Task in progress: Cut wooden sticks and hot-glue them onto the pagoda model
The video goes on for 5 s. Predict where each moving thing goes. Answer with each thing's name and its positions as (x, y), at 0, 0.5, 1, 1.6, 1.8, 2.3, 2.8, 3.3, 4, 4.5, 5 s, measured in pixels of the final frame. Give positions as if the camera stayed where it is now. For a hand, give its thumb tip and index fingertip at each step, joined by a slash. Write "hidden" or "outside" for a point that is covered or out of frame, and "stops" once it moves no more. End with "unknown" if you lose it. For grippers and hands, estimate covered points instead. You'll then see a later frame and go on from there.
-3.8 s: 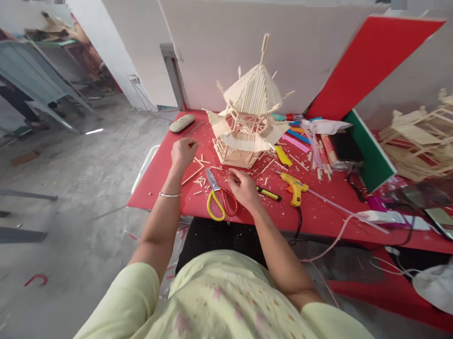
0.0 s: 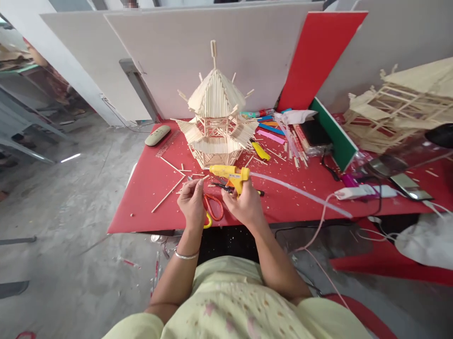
yellow hot glue gun: (232, 175) (225, 175) (230, 170) (222, 140) stops
short wooden stick piece: (202, 179) (196, 183) (191, 176) (186, 141) stops
left hand: (202, 181)/(206, 180) (193, 186)/(192, 185) (187, 179)/(188, 178) (182, 143)/(182, 143) (183, 144)/(183, 143) (183, 144)/(183, 143) (185, 145)/(185, 144) stops
right hand: (223, 190)/(233, 182) (226, 189)/(228, 181) (222, 183)/(232, 177) (222, 152)/(229, 143) stops

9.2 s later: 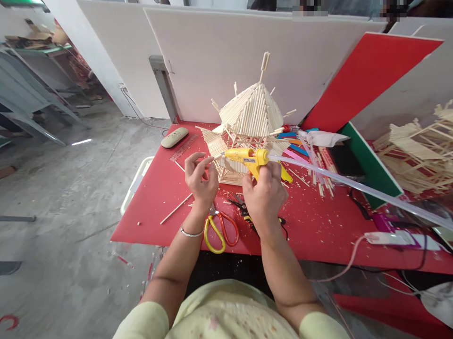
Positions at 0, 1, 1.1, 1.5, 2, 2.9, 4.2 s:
yellow hot glue gun: (249, 157) (250, 160) (250, 160) (261, 167) (310, 216) (300, 209) (300, 209)
short wooden stick piece: (217, 157) (217, 158) (217, 158) (214, 159) (182, 202) hidden hidden
left hand: (210, 164)/(215, 160) (212, 162)/(213, 159) (212, 162)/(214, 159) (209, 162)/(211, 160) (184, 201)/(187, 203) (195, 210)/(196, 211) (187, 210)/(189, 210)
right hand: (252, 174)/(256, 167) (254, 177)/(259, 166) (253, 176)/(257, 166) (260, 181)/(268, 173) (303, 232)/(307, 230) (217, 239)/(217, 224) (224, 217)/(221, 213)

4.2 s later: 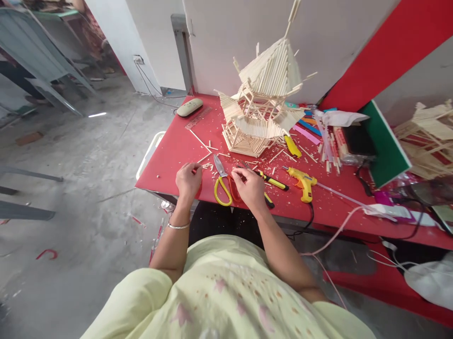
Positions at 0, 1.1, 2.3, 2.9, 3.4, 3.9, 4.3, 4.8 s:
long wooden stick: (201, 160) (201, 160) (192, 153) (212, 153) (228, 147) (221, 135) (209, 127) (222, 121)
left hand: (200, 168)/(202, 169) (202, 168)/(200, 178) (193, 168)/(192, 160) (218, 156)/(219, 164) (228, 146)/(230, 146) (224, 135)/(224, 135) (213, 130)/(214, 127) (212, 130)/(215, 130)
right hand: (234, 173)/(232, 171) (227, 185)/(225, 183) (253, 191)/(268, 174) (263, 167)/(268, 157) (277, 136)/(279, 126) unknown

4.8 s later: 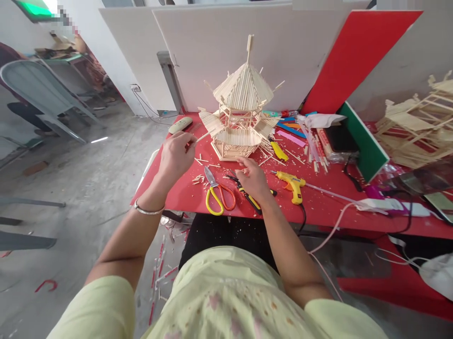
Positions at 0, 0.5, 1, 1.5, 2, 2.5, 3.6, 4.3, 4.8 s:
black and yellow cutting pliers: (244, 189) (244, 189) (244, 189) (244, 189) (244, 189) (244, 189) (244, 189) (245, 186) (238, 199)
long wooden stick: (201, 137) (212, 134) (213, 134) (212, 135) (212, 135) (212, 135) (205, 132) (206, 180) (206, 176)
left hand: (195, 145)/(198, 145) (203, 139)/(201, 144) (207, 137)/(201, 143) (207, 137)/(199, 143) (207, 137)/(201, 144) (206, 138)/(200, 144) (200, 137)/(195, 144) (208, 180)/(201, 194) (208, 177)/(203, 190)
right hand: (239, 170)/(234, 157) (226, 148)/(221, 133) (226, 147)/(220, 130) (222, 147)/(217, 130) (222, 148)/(218, 131) (223, 148)/(218, 131) (235, 160)/(231, 142) (247, 197)/(254, 187) (250, 229)/(233, 213)

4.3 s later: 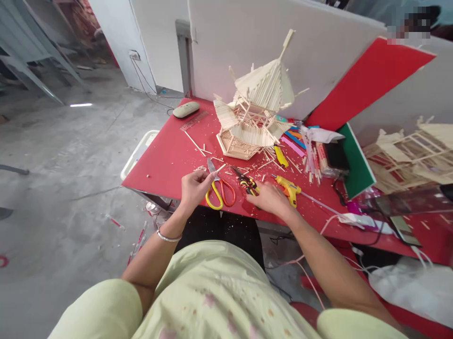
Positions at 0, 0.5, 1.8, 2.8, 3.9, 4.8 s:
black and yellow cutting pliers: (248, 185) (244, 197) (240, 192) (241, 193) (245, 198) (243, 207)
long wooden stick: (215, 172) (216, 168) (214, 179) (218, 181) (186, 174) (186, 164)
left hand: (217, 172)/(206, 185) (219, 169)/(209, 181) (222, 176)/(216, 187) (229, 179)/(225, 189) (213, 176)/(214, 176) (228, 184)/(232, 176)
right hand: (249, 196)/(256, 186) (254, 228)/(236, 209) (245, 211)/(239, 186) (247, 208)/(242, 187) (251, 222)/(234, 204) (261, 235)/(237, 222)

